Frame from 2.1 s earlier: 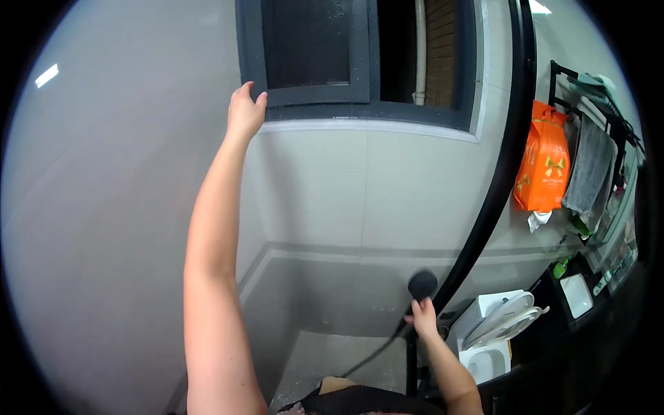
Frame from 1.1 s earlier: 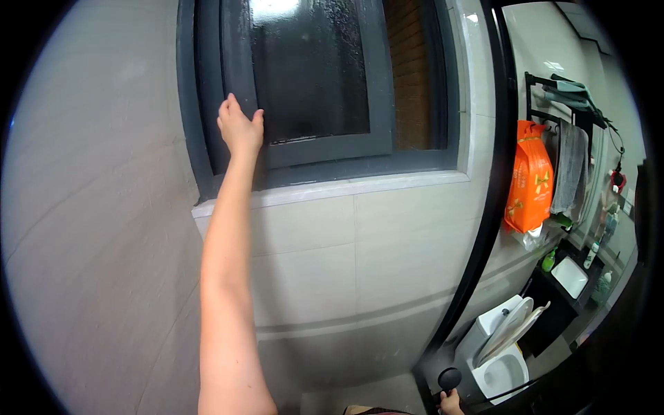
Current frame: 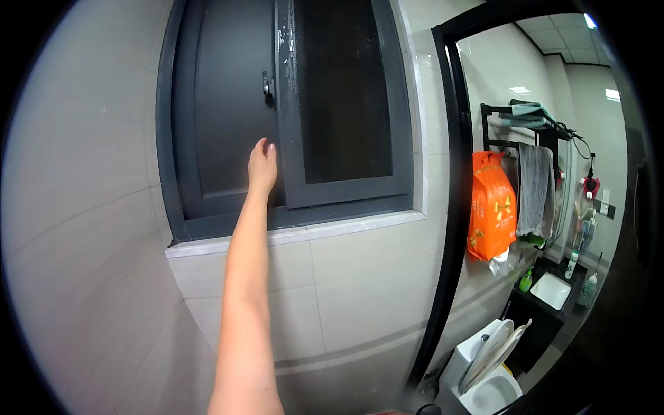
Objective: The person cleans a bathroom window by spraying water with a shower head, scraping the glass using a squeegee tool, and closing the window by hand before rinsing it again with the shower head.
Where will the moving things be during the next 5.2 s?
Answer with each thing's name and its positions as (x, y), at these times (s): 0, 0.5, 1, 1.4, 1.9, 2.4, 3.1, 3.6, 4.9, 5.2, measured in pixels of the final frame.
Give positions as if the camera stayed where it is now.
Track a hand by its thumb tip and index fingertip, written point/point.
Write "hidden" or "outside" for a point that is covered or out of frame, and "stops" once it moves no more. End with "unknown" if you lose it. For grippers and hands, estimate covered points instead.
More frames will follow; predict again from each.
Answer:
black handheld shower head with hose: hidden hidden hidden (443, 288) (459, 285) (342, 407) outside (495, 296) (447, 412) outside

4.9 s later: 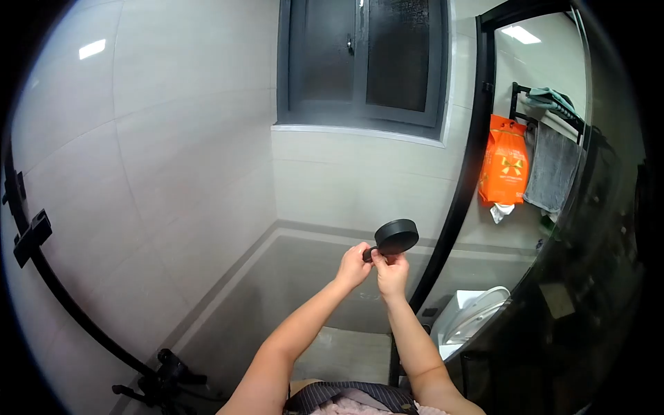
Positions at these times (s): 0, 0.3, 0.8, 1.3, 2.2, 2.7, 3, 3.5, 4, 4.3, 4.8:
black handheld shower head with hose: (395, 238) (381, 231) (353, 214) (331, 208) (398, 85) (387, 89) (381, 88) (365, 88) (371, 97) (410, 118) (442, 146)
left hand: (373, 258)/(368, 252) (370, 251)/(368, 243) (346, 238)/(346, 224) (334, 243)/(331, 227) (185, 349)/(177, 336) (199, 364)/(192, 354) (206, 367)/(199, 357) (209, 369)/(203, 359) (209, 368)/(203, 359) (210, 364)/(203, 355) (216, 365)/(211, 355)
right hand: (374, 252)/(384, 242) (363, 249)/(364, 239) (338, 236)/(337, 227) (320, 231)/(319, 226) (392, 95)/(402, 101) (378, 98)/(390, 106) (373, 98)/(384, 105) (360, 100)/(370, 106) (366, 112)/(379, 112) (400, 129)/(409, 134) (434, 154)/(439, 159)

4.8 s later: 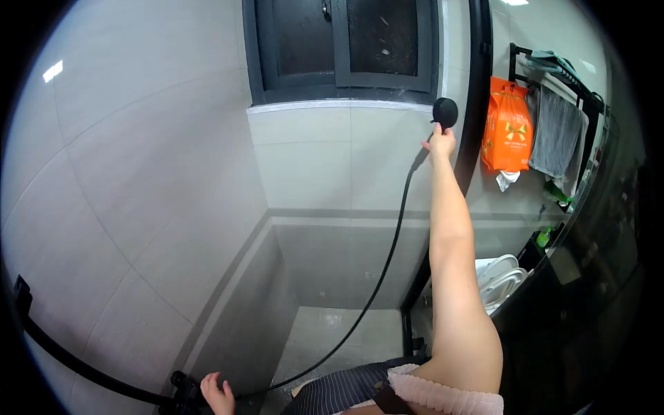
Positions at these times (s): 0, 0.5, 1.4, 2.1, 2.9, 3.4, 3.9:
black handheld shower head with hose: (444, 113) (445, 113) (368, 95) (359, 46) outside outside outside
left hand: (230, 385)/(222, 376) (260, 382)/(254, 373) (265, 392)/(258, 383) (261, 395)/(254, 386) (257, 398)/(251, 388) unknown
right hand: (436, 122)/(441, 127) (436, 119)/(436, 126) (363, 105)/(361, 113) (343, 59)/(345, 60) outside unknown

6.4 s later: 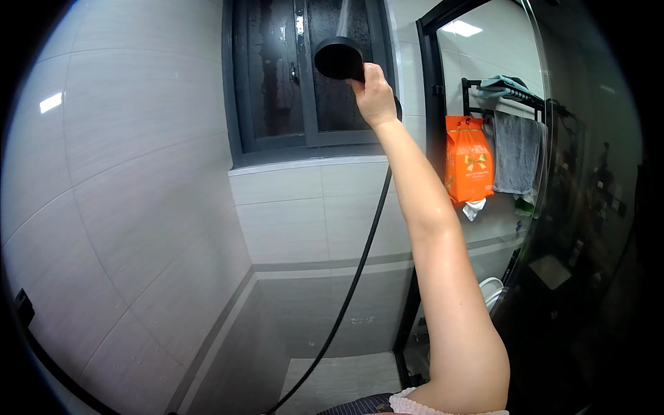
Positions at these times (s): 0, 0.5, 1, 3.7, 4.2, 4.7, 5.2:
black handheld shower head with hose: (339, 59) (403, 55) (458, 60) (473, 47) (435, 14) outside outside

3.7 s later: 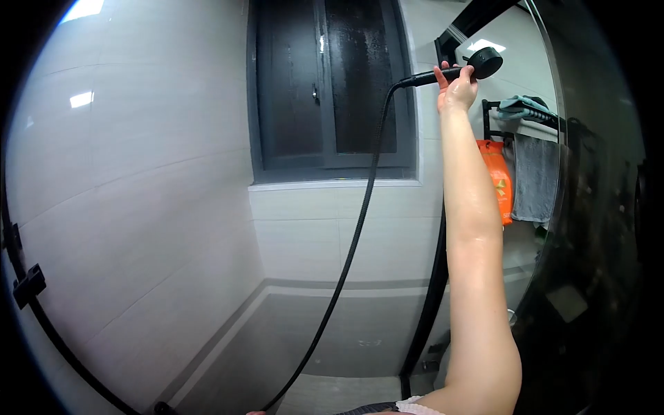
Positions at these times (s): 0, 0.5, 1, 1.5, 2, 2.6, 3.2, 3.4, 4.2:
black handheld shower head with hose: (483, 64) (438, 31) (407, 10) (365, 20) (338, 60) (312, 99) (307, 102) (305, 109) (331, 173)
left hand: outside/(264, 414) outside outside outside outside outside outside outside outside
right hand: (468, 64)/(461, 63) (425, 39)/(416, 41) (389, 24)/(387, 30) (354, 38)/(360, 44) (331, 75)/(338, 81) (314, 116)/(325, 118) (311, 122)/(329, 119) (309, 127)/(327, 118) (340, 194)/(349, 187)

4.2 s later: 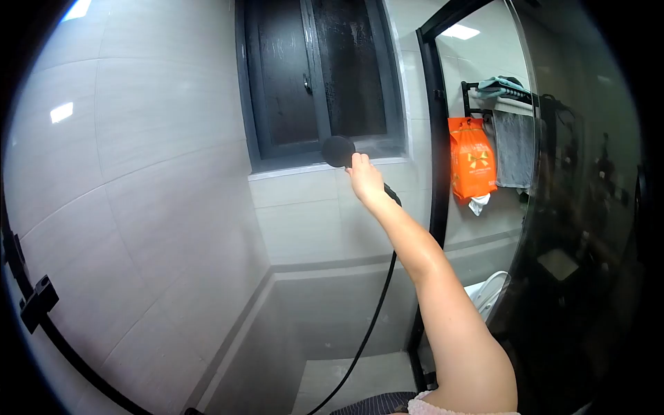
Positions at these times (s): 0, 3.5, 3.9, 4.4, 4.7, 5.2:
black handheld shower head with hose: (339, 151) (455, 87) (453, 92) (452, 92) (451, 90) (450, 102)
left hand: outside/(292, 414) (303, 406)/(297, 397) (300, 403)/(297, 393) (302, 406)/(298, 397) stops
right hand: (348, 170)/(356, 162) (445, 88)/(437, 91) (446, 98)/(441, 101) (447, 101)/(445, 107) (447, 99)/(452, 105) (444, 110)/(452, 116)

